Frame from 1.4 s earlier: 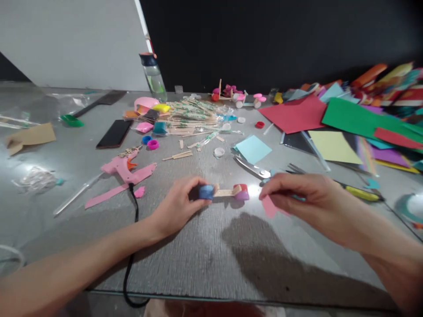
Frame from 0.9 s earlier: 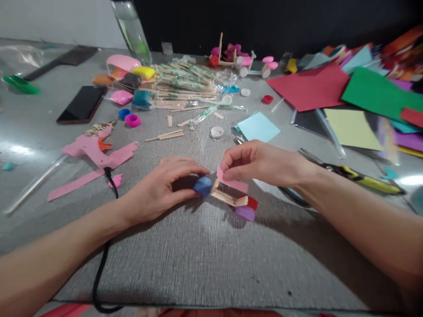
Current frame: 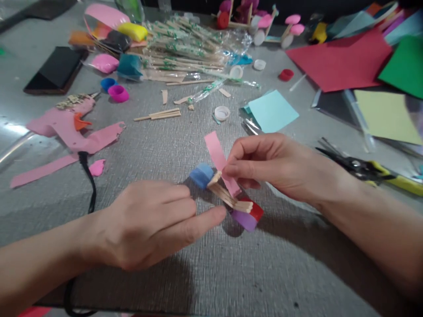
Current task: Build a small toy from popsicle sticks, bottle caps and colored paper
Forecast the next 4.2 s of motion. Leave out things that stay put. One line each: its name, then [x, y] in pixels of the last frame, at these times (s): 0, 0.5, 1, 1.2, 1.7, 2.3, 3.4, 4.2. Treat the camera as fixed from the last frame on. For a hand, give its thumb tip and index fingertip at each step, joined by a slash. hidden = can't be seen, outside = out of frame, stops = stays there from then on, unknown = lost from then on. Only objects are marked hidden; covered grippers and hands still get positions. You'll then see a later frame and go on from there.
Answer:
wooden stick toy scooter with bottle cap wheels: [225, 196] [221, 199] [221, 200] [221, 199] [222, 197] [220, 199] [215, 183] [215, 177]
short pink paper strip: [221, 164] [212, 176] [210, 177] [210, 177] [221, 176] [221, 184] [221, 168] [217, 155]
left hand: [192, 220]/[218, 216] [200, 213]/[223, 206] [203, 212]/[223, 208] [202, 213]/[221, 206] [203, 205]/[221, 193] [226, 237]/[232, 217] [204, 223]/[214, 227] [214, 201]/[215, 196]
right hand: [217, 171]/[235, 182] [209, 185]/[228, 192] [211, 188]/[223, 196] [216, 188]/[226, 196] [218, 185]/[225, 193] [220, 186]/[225, 197] [221, 172]/[219, 185] [221, 170]/[217, 185]

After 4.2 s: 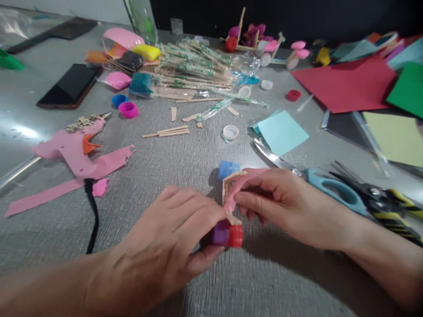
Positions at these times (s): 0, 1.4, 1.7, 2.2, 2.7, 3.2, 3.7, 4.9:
short pink paper strip: [235, 188] [235, 191] [232, 192] [228, 190] [224, 191] [222, 189] stops
left hand: [226, 232]/[227, 227] [224, 241]/[224, 227] [222, 237]/[229, 224] [227, 233]/[230, 222] [221, 233]/[228, 220] [219, 240]/[225, 214] [219, 242]/[227, 217] [212, 232]/[229, 211]
right hand: [234, 196]/[230, 212] [230, 199]/[233, 215] [228, 199]/[231, 214] [228, 195]/[227, 207] [230, 199]/[235, 212] [232, 208]/[239, 225] [241, 200]/[237, 214] [236, 190]/[238, 186]

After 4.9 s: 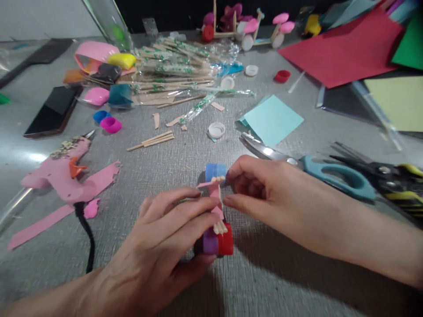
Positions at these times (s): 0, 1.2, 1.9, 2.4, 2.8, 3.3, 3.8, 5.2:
short pink paper strip: [214, 192] [215, 192] [215, 198] [216, 196] [216, 196] [216, 195] [217, 200] [219, 195]
left hand: [207, 240]/[221, 217] [209, 237]/[220, 217] [211, 237]/[219, 217] [210, 238]/[217, 219] [210, 239]/[218, 219] [209, 238]/[219, 220] [210, 238]/[218, 219] [213, 242]/[219, 204]
right hand: [227, 193]/[230, 188] [215, 179]/[221, 183] [227, 179]/[222, 192] [227, 175]/[229, 187] [224, 180]/[219, 164] [220, 177]/[221, 185] [216, 187]/[213, 180] [235, 186]/[239, 203]

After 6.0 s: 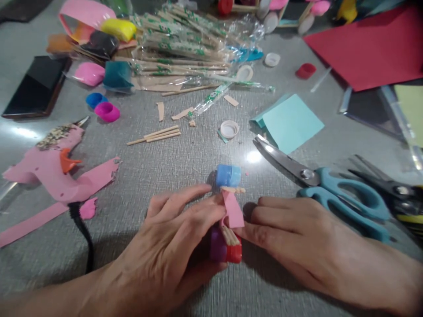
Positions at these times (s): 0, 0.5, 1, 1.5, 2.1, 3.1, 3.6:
wooden stick toy scooter with bottle cap wheels: [228, 217] [227, 217] [227, 224] [227, 216] [193, 248] hidden hidden
short pink paper strip: [232, 208] [231, 204] [230, 208] [226, 202] [193, 238] hidden hidden
left hand: [220, 252]/[228, 211] [222, 251]/[227, 210] [230, 271]/[230, 214] [213, 228]/[224, 208] [206, 232]/[208, 197] unknown
right hand: [257, 240]/[234, 240] [254, 226]/[233, 225] [255, 208]/[248, 199] [225, 188]/[244, 201] [197, 215]/[192, 219] unknown

